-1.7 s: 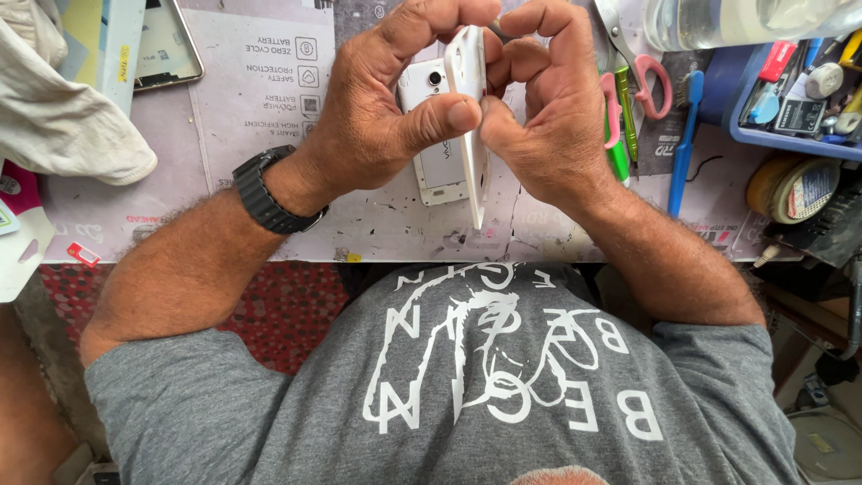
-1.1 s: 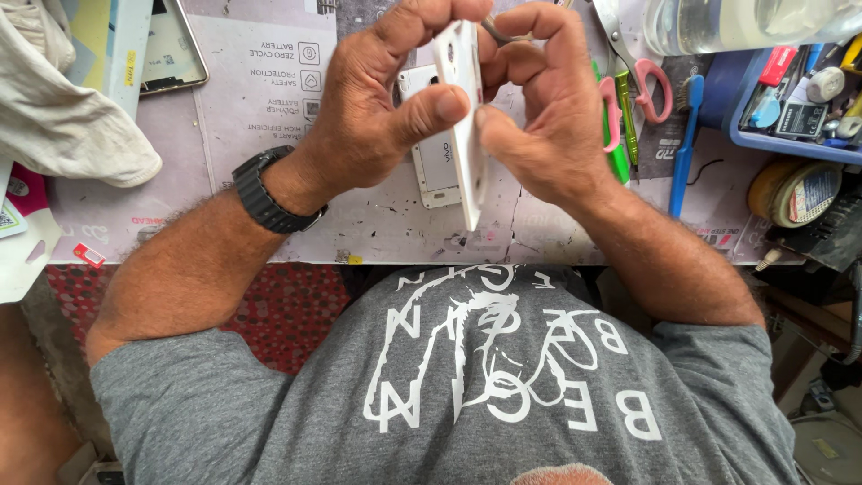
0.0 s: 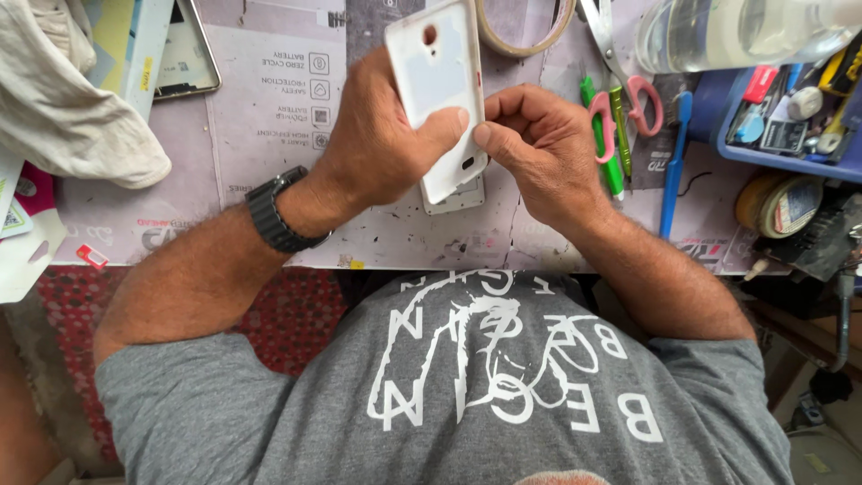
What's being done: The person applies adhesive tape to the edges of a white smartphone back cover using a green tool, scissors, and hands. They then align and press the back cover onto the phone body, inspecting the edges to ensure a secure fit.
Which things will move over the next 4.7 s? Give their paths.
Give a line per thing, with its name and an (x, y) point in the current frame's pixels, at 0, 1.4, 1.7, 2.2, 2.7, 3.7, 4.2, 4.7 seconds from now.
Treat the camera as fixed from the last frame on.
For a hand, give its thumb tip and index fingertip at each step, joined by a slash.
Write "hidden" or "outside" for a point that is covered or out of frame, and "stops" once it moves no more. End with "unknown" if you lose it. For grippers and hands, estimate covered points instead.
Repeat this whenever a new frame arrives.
white smartphone back cover: (439, 100) (442, 97) (420, 87) (414, 69) (403, 49) (407, 54) (403, 56) (417, 74)
pink-handled scissors: (618, 70) (618, 70) (618, 70) (635, 73) (586, 197) (480, 121) (535, 170) (623, 103)
left hand: (449, 114)/(456, 64) (468, 94)/(412, 8) (458, 80)/(403, 3) (456, 62)/outside (441, 32)/outside (435, 38)/outside (438, 43)/outside (459, 73)/outside
right hand: (485, 129)/(481, 115) (484, 111)/(478, 110) (495, 163)/(502, 129) (609, 125)/(639, 108) (554, 185)/(602, 133) (471, 168)/(501, 138) (512, 164)/(564, 122) (624, 142)/(640, 159)

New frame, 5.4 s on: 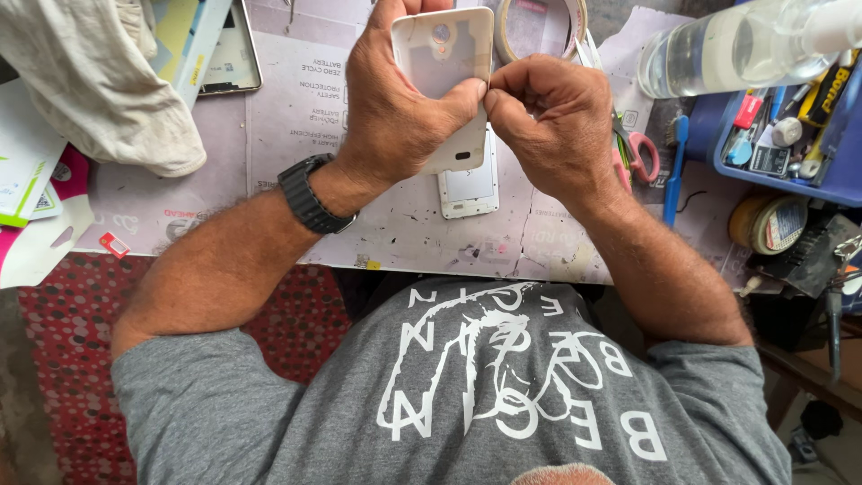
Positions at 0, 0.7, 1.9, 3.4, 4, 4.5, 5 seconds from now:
left hand: (475, 82)/(445, 21) (479, 84)/outside (458, 71)/outside (445, 62)/(442, 5) (474, 77)/outside (473, 80)/outside (470, 70)/outside
right hand: (491, 93)/(488, 96) (490, 98)/(486, 86) (488, 82)/(484, 86) (493, 106)/(483, 87) (462, 126)/(469, 109) (499, 86)/(478, 97) (493, 88)/(477, 97)

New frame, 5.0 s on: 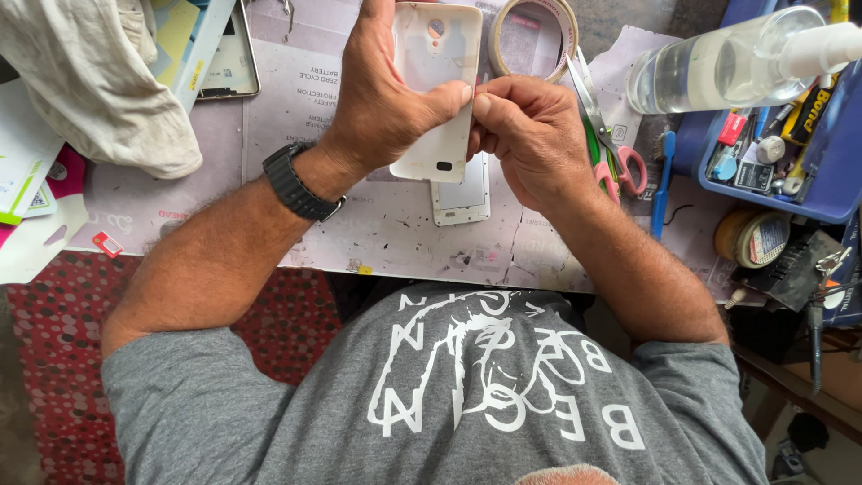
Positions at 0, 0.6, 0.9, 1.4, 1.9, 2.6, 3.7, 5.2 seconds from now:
white smartphone back cover: (435, 93) (443, 99) (445, 98) (455, 109) (452, 109) (443, 101) (429, 99) (451, 124)
left hand: (462, 82)/(432, 3) (469, 85)/(426, 9) (446, 89)/outside (445, 99)/(443, 35) (442, 95)/(440, 38) (435, 85)/(432, 13) (434, 82)/(438, 46) (454, 110)/(448, 56)
right hand: (485, 99)/(469, 107) (488, 97)/(470, 108) (484, 111)/(478, 108) (490, 84)/(482, 97) (472, 80)/(472, 98) (470, 71)/(467, 79) (467, 36)/(466, 64) (486, 99)/(488, 113)

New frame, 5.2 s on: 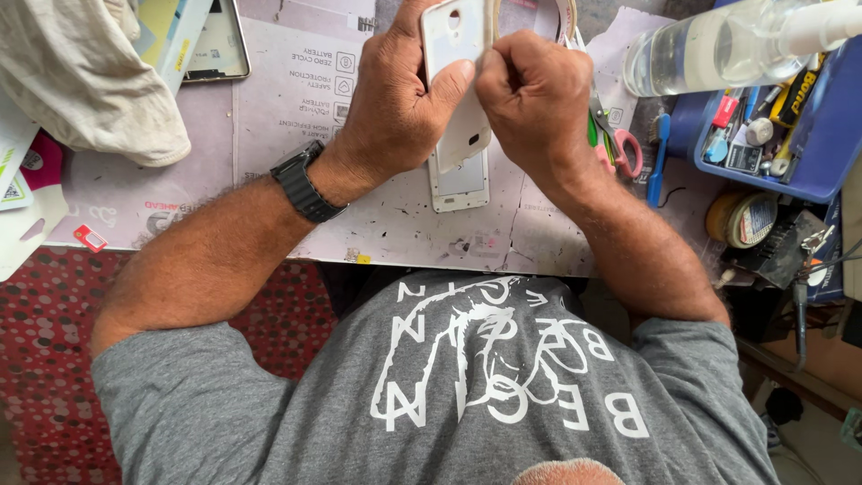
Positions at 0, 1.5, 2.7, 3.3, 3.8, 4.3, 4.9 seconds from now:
white smartphone back cover: (459, 81) (442, 36) (442, 42) (435, 48) (440, 56) (438, 61) (427, 63)
left hand: (462, 65)/(457, 4) (456, 42)/outside (452, 44)/outside (432, 54)/outside (431, 63)/outside (426, 61)/outside (416, 61)/outside
right hand: (495, 54)/(496, 69) (463, 95)/(486, 34) (467, 92)/(493, 37) (474, 76)/(476, 41) (479, 44)/(471, 50) (475, 83)/(466, 58) (479, 71)/(462, 72)

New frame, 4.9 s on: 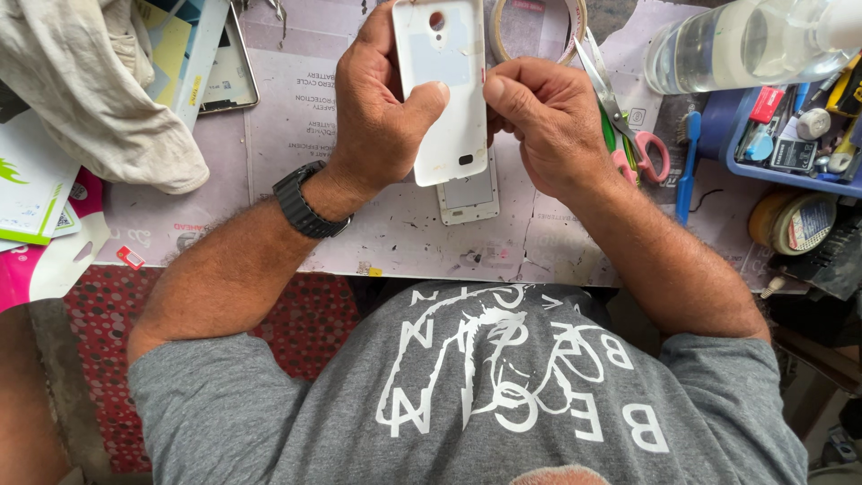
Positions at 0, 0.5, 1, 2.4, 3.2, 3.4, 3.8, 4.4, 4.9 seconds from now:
white smartphone back cover: (443, 89) (452, 82) (454, 81) outside outside outside outside outside outside
left hand: (432, 89)/(440, 25) (443, 79)/(444, 10) (438, 83)/outside outside outside outside outside outside outside
right hand: (497, 93)/(480, 95) (493, 81)/(482, 89) (483, 44)/(480, 56) (706, 222)/(581, 152) (651, 160)/(520, 102) (701, 123)/(551, 92) (599, 171)/(519, 188) (579, 199)/(516, 167) (524, 255)/(534, 205)

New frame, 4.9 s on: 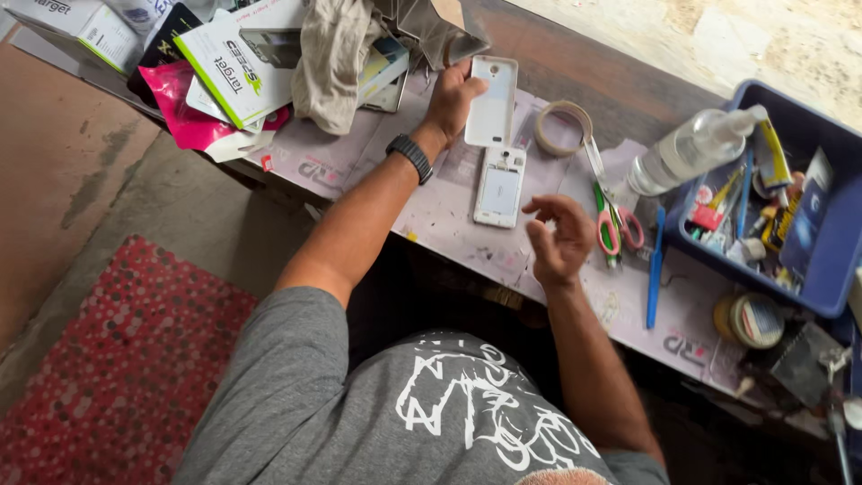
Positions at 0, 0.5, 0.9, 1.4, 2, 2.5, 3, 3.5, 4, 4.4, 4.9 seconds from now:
white smartphone back cover: (490, 101) (491, 104) (496, 105) (497, 108) (501, 108) (498, 114) (490, 114) (485, 113) (493, 135) (538, 180) (534, 149)
left hand: (484, 85)/(495, 74) (483, 83)/(492, 79) (491, 86)/(499, 78) (490, 91)/(500, 83) (494, 88)/(503, 85) (490, 92)/(494, 88) (488, 93)/(499, 85) (484, 92)/(493, 83) (493, 110)/(499, 105) (539, 163)/(548, 157) (530, 132)/(540, 127)
right hand: (529, 223)/(540, 200) (487, 226)/(553, 184) (504, 236)/(567, 150) (577, 199)/(536, 119) (589, 155)/(562, 85) (463, 185)/(500, 109) (453, 189)/(501, 129) (477, 151)/(522, 92) (722, 249)/(685, 213) (678, 288)/(626, 259) (727, 307)/(686, 228)

